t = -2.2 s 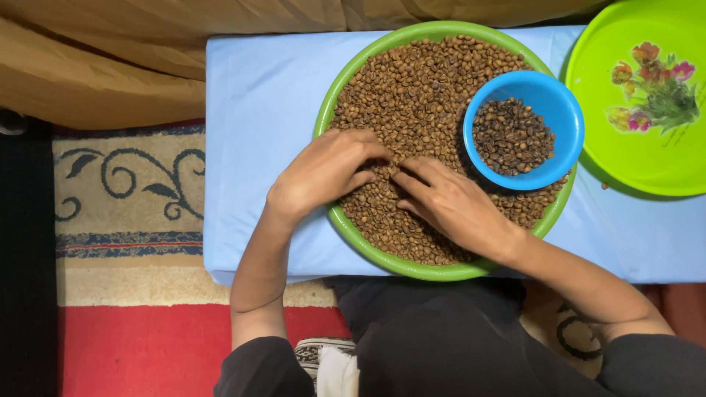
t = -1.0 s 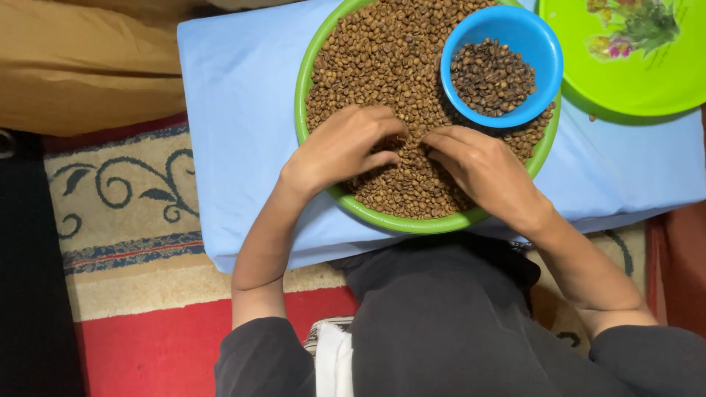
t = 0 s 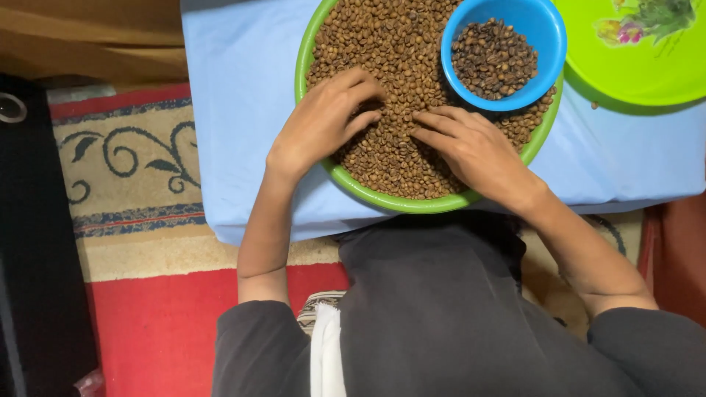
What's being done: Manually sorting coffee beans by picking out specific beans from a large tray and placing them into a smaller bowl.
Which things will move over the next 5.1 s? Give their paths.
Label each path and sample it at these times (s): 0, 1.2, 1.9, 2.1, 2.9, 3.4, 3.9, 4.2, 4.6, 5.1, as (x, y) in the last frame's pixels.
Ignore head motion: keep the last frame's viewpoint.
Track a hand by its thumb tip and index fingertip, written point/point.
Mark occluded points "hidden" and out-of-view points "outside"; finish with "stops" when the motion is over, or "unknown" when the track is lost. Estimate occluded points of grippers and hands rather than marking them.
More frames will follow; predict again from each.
small blue plastic bowl: (504, 49) (504, 49) (504, 49) (504, 49) (504, 49) (483, 52) (486, 48) (485, 47) (493, 64) (496, 60)
left hand: (375, 116)/(377, 96) (393, 152)/(396, 136) (407, 146)/(408, 137) (409, 144)/(410, 129) (387, 118)/(382, 104) (395, 81)/(400, 65) (386, 39)/(392, 27) (393, 52)/(387, 43) (416, 83)/(417, 73) (449, 119)/(452, 97)
right hand: (439, 148)/(416, 127) (416, 150)/(415, 138) (415, 150)/(412, 143) (423, 146)/(422, 141) (463, 86)/(464, 82) (450, 136)/(456, 117) (455, 138)/(459, 122) (453, 144)/(462, 116) (457, 126)/(461, 113) (459, 115)/(454, 112)

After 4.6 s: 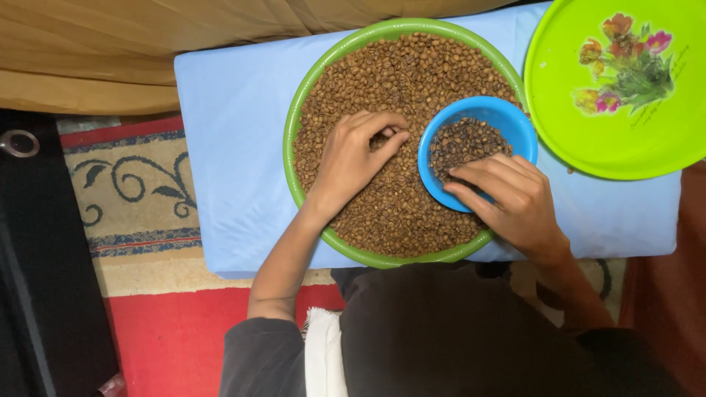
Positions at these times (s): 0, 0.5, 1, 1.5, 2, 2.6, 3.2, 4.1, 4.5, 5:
small blue plastic bowl: (478, 153) (480, 161) (479, 156) (455, 152) (396, 128) (400, 120) (387, 137) stops
left hand: (404, 137)/(404, 128) (436, 188)/(439, 169) (426, 162)/(414, 125) (404, 155)/(404, 122) (354, 135)/(349, 108) (361, 138)/(360, 114) (366, 201)/(367, 190) (403, 218)/(394, 198) (397, 206)/(394, 200) (396, 207)/(391, 203)
right hand: (446, 187)/(449, 174) (447, 182)/(441, 182) (463, 173)/(461, 174) (502, 154)/(513, 125) (452, 120)/(457, 86) (456, 120)/(462, 86) (434, 201)/(430, 187) (417, 209)/(418, 200) (460, 167)/(467, 158) (454, 176)/(456, 171)

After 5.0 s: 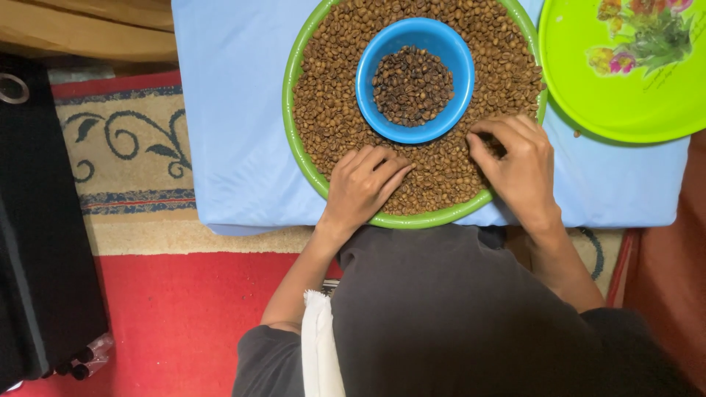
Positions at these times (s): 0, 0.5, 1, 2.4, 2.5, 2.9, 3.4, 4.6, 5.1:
left hand: (408, 166)/(404, 162) (391, 155)/(390, 149) (384, 154)/(382, 144) (387, 152)/(344, 110) (388, 152)/(349, 110) (383, 151)/(370, 126) (389, 162)/(389, 140) (432, 177)/(427, 171) (445, 173)/(443, 169)
right hand: (470, 136)/(473, 131) (443, 105)/(444, 101) (474, 91)/(473, 76) (478, 111)/(483, 92) (483, 113)/(492, 90) (479, 131)/(481, 111) (467, 158)/(466, 134) (449, 169)/(450, 160) (456, 165)/(456, 160)

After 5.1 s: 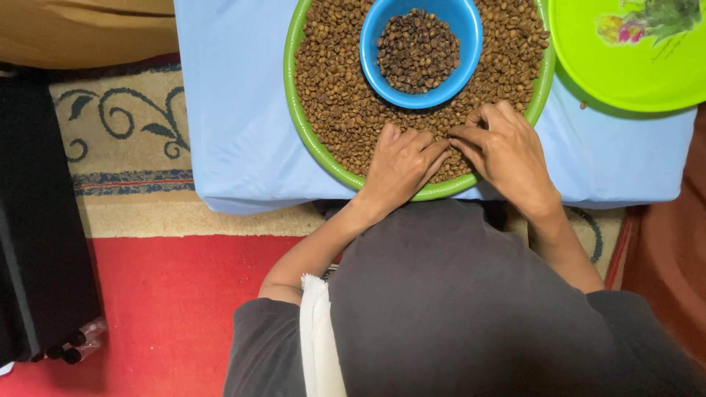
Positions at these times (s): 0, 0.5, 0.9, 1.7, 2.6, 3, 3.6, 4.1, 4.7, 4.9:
left hand: (446, 149)/(444, 145) (445, 148)/(439, 148) (428, 143)/(423, 142) (418, 152)/(412, 148) (415, 144)/(412, 140) (414, 142)/(410, 136) (404, 108)/(404, 96) (385, 118)/(387, 109) (382, 145)/(381, 139) (389, 147)/(389, 139)
right hand: (457, 142)/(457, 138) (454, 145)/(456, 140) (461, 134)/(462, 128) (443, 162)/(446, 155) (451, 145)/(454, 132) (450, 137)/(454, 125) (447, 143)/(447, 132) (423, 140)/(423, 134) (423, 135)/(424, 129) (415, 142)/(417, 136)

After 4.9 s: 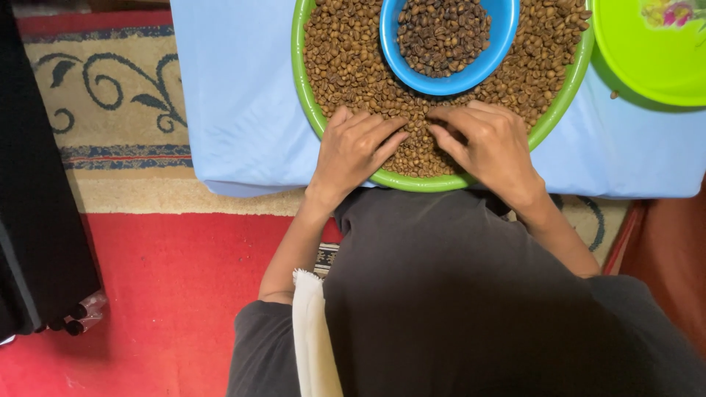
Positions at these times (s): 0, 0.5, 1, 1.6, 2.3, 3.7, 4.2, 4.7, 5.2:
left hand: (405, 132)/(405, 123) (419, 141)/(418, 132) (388, 126)/(387, 119) (397, 132)/(397, 123) (400, 127)/(404, 121) (405, 125)/(407, 117) (428, 151)/(421, 141) (426, 150)/(418, 143) (435, 161)/(433, 141)
right hand: (433, 126)/(435, 119) (423, 142)/(419, 128) (446, 82)/(445, 71) (429, 132)/(430, 126) (427, 139)/(427, 135) (475, 121)/(477, 107) (447, 145)/(452, 139) (465, 122)/(459, 114) (467, 92)/(472, 77)

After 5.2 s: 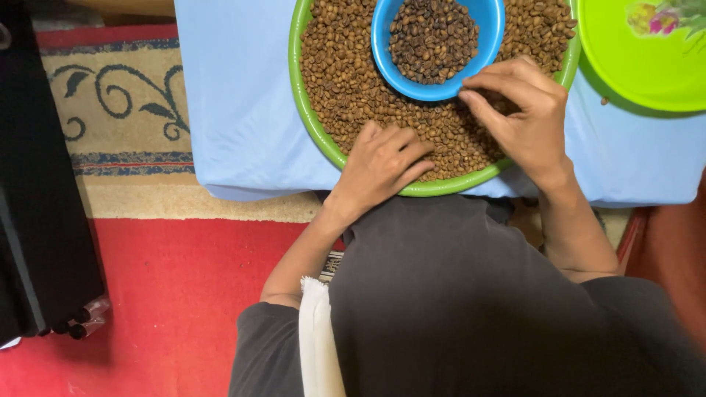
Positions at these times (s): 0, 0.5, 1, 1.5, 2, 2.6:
left hand: (432, 164)/(430, 145) (428, 167)/(424, 166) (418, 169)/(406, 153) (412, 159)/(401, 151) (392, 168)/(385, 138) (406, 128)/(401, 124)
right hand: (462, 96)/(466, 82) (443, 80)/(451, 69) (452, 167)/(449, 158) (434, 165)/(426, 157) (425, 155)/(422, 147) (421, 133)/(425, 124)

